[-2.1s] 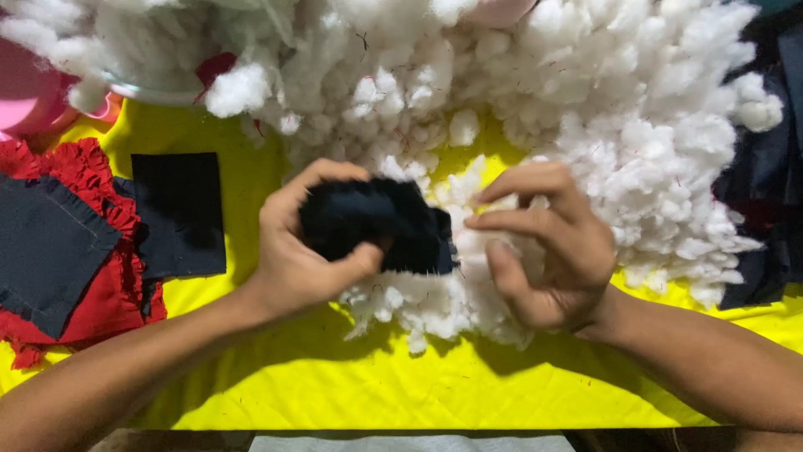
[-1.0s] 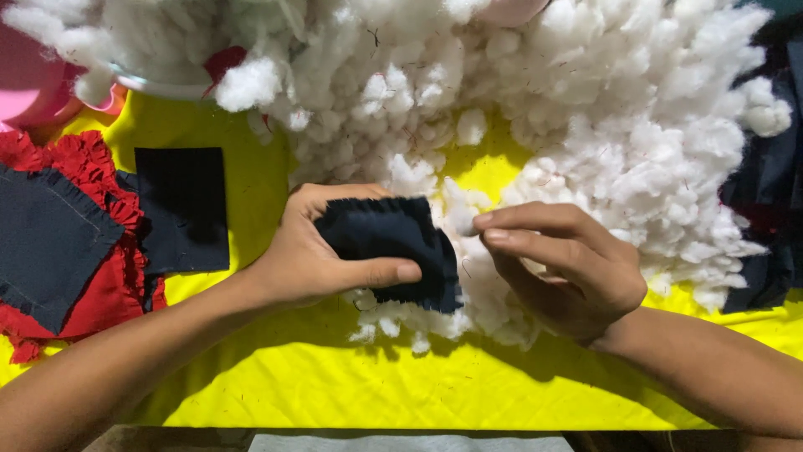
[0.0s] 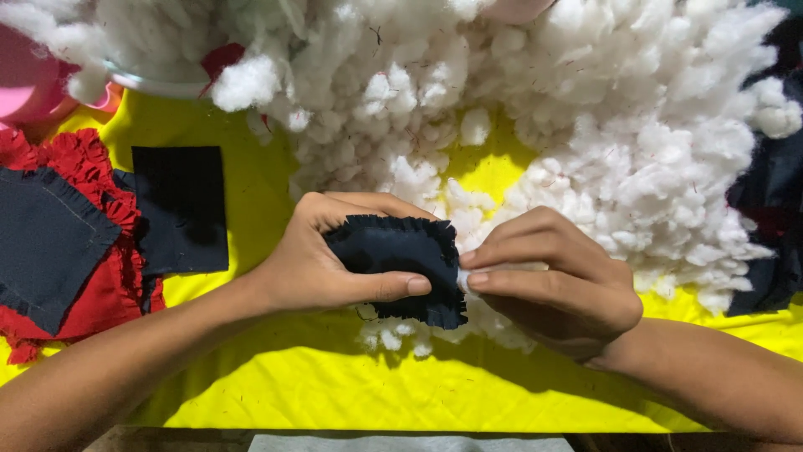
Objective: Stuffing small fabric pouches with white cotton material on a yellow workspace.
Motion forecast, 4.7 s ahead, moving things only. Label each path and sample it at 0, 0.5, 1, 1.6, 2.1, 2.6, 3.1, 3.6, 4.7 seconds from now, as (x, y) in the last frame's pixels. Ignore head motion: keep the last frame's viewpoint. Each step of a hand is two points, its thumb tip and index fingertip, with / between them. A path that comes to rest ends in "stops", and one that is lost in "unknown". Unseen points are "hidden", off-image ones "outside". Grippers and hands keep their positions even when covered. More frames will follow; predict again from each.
dark navy fabric pouch: (401, 264) (398, 264) (398, 266) (400, 266) (404, 274) (408, 272) (407, 269) (410, 260) (417, 269)
left hand: (431, 286)/(437, 237) (431, 284)/(440, 250) (432, 292)/(441, 250) (427, 279)/(437, 257) (433, 296)/(437, 283) (430, 286)/(438, 270) (430, 286)/(438, 267) (427, 269)/(433, 245) (422, 277)/(415, 275)
right hand: (477, 288)/(469, 275) (440, 308)/(447, 281) (432, 332)/(427, 292) (429, 312)/(437, 280) (430, 310)/(434, 293) (440, 309)/(445, 300) (441, 310)/(441, 297) (452, 296)/(447, 267) (469, 291)/(454, 272)

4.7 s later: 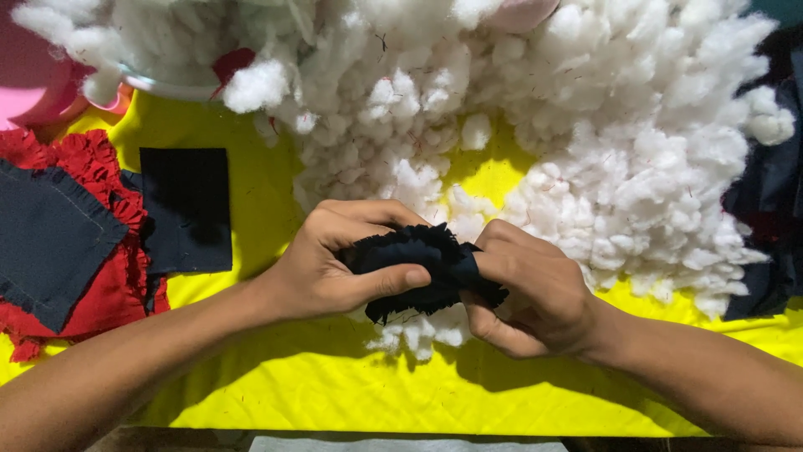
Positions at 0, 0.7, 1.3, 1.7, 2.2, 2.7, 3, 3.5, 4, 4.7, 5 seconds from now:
dark navy fabric pouch: (419, 269) (421, 272) (419, 273) (421, 276) stops
left hand: (424, 275)/(416, 274) (425, 274)/(426, 277) (426, 265)/(418, 283) (434, 286)/(413, 296) (437, 291)/(429, 286) (436, 287)/(441, 298) (434, 279)/(418, 301) (431, 284)/(431, 298) (429, 269)/(418, 298) (424, 274)/(418, 302) (426, 276)/(417, 299)
right hand: (469, 291)/(455, 271) (469, 310)/(457, 287) (469, 289)/(458, 287) (443, 306)/(444, 296) (450, 299)/(455, 289) (439, 298)/(451, 301) (445, 297)/(459, 299) (449, 294)/(457, 304) (445, 287)/(441, 291) (443, 298)/(443, 299) (445, 299)/(443, 291)

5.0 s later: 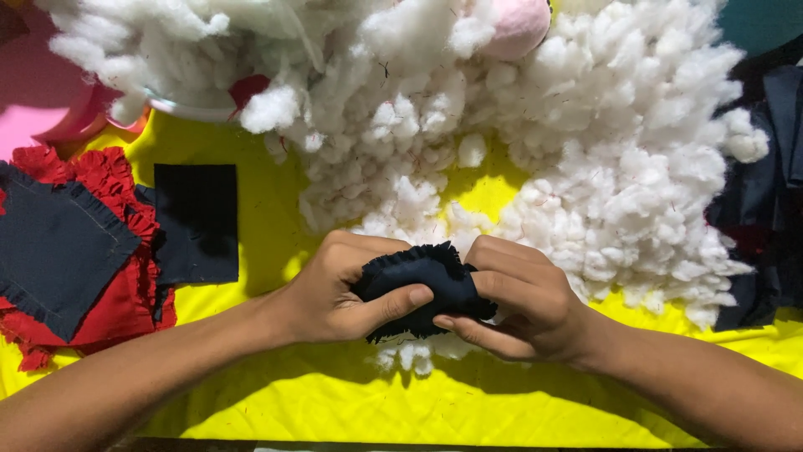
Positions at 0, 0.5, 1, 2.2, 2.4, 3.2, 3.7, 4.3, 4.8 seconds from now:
dark navy fabric pouch: (422, 289) (421, 281) (425, 284) (431, 312) (430, 312) (424, 304) stops
left hand: (424, 285)/(415, 307) (418, 259)/(426, 273) (400, 252)/(399, 295) (416, 279)/(468, 241) (422, 282)/(470, 253) (424, 275)/(448, 273) (428, 270)/(444, 288) (422, 260)/(439, 275) (422, 266)/(436, 286)
right hand: (442, 307)/(440, 299) (452, 300)/(440, 283) (455, 299)/(440, 280) (466, 265)/(473, 234) (475, 261)/(473, 248) (471, 259)/(463, 255) (465, 279)/(459, 263) (471, 272)/(464, 269) (469, 268)/(451, 273)

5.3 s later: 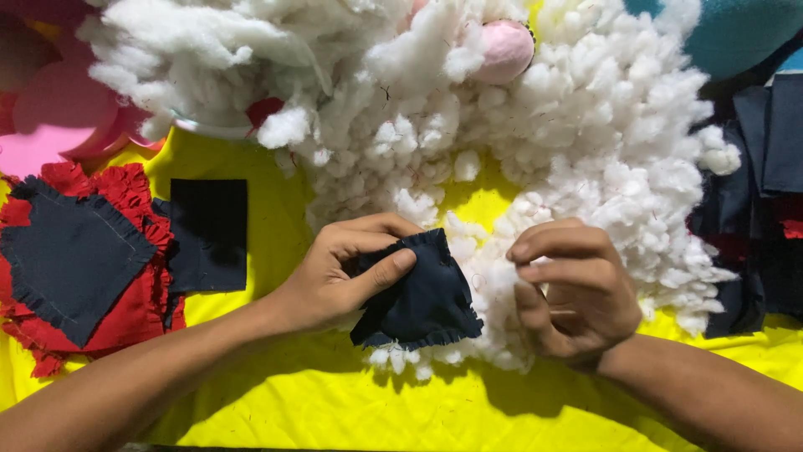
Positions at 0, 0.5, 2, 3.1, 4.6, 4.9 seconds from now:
small white cotton tuft: (506, 274) (489, 266) (468, 273) (463, 273) hidden (459, 281)
left hand: (412, 255)/(426, 271) (417, 267)/(418, 265) (418, 274)/(426, 265) (417, 274)/(422, 267) (421, 281)/(428, 269) (420, 281)/(426, 266)
right hand: (514, 280)/(521, 269) (494, 272)/(493, 256) (469, 287)/(500, 241) (461, 301)/(504, 249) (455, 297)/(454, 297) (462, 284)/(461, 268)

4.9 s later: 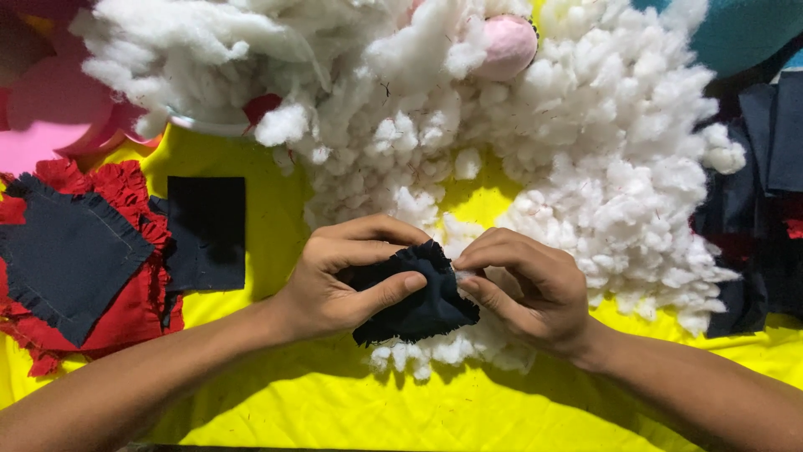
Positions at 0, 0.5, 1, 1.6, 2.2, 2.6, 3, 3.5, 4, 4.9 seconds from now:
left hand: (420, 280)/(426, 265) (422, 275)/(425, 265) (423, 284)/(428, 263) (422, 280)/(429, 265) (425, 293)/(432, 270) (422, 293)/(429, 270) (422, 294)/(432, 274) (427, 297)/(436, 275) (428, 294)/(441, 266) (428, 299)/(438, 231)
right hand: (463, 283)/(462, 267) (468, 302)/(466, 291) (467, 290)/(457, 268) (455, 314)/(462, 268) (445, 316)/(453, 289) (440, 326)/(446, 298) (432, 342)/(459, 317) (433, 336)/(456, 320) (444, 326)/(446, 324) (506, 307)/(501, 286)

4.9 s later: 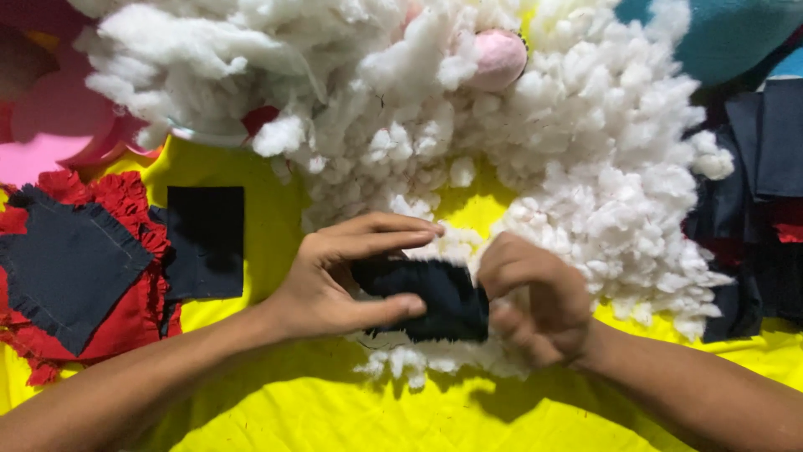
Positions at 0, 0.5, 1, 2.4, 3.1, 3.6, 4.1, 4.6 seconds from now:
dark navy fabric pouch: (420, 299) (432, 333) (417, 276) (368, 144) (368, 141) (375, 158) (405, 243) (421, 259)
small white cotton tuft: hidden hidden (481, 272) (483, 208) (518, 249) (427, 306) (491, 259) (485, 265)
loose clump of white cotton: (462, 354) (462, 354) (462, 354) (436, 242) (424, 251) stops
left hand: (423, 305)/(431, 238) (423, 345)/(452, 255) (408, 280)/(409, 235) (366, 248)/(337, 163) (371, 232)/(334, 167) (360, 236)/(338, 185) (386, 263)/(379, 240) (395, 281)/(400, 261)
right hand: (499, 312)/(494, 291) (497, 267)/(498, 259) (483, 279)/(482, 271) (449, 278)/(472, 213) (512, 253)/(522, 226) (430, 303)/(442, 301) (494, 272)/(512, 264) (474, 275)/(489, 260)

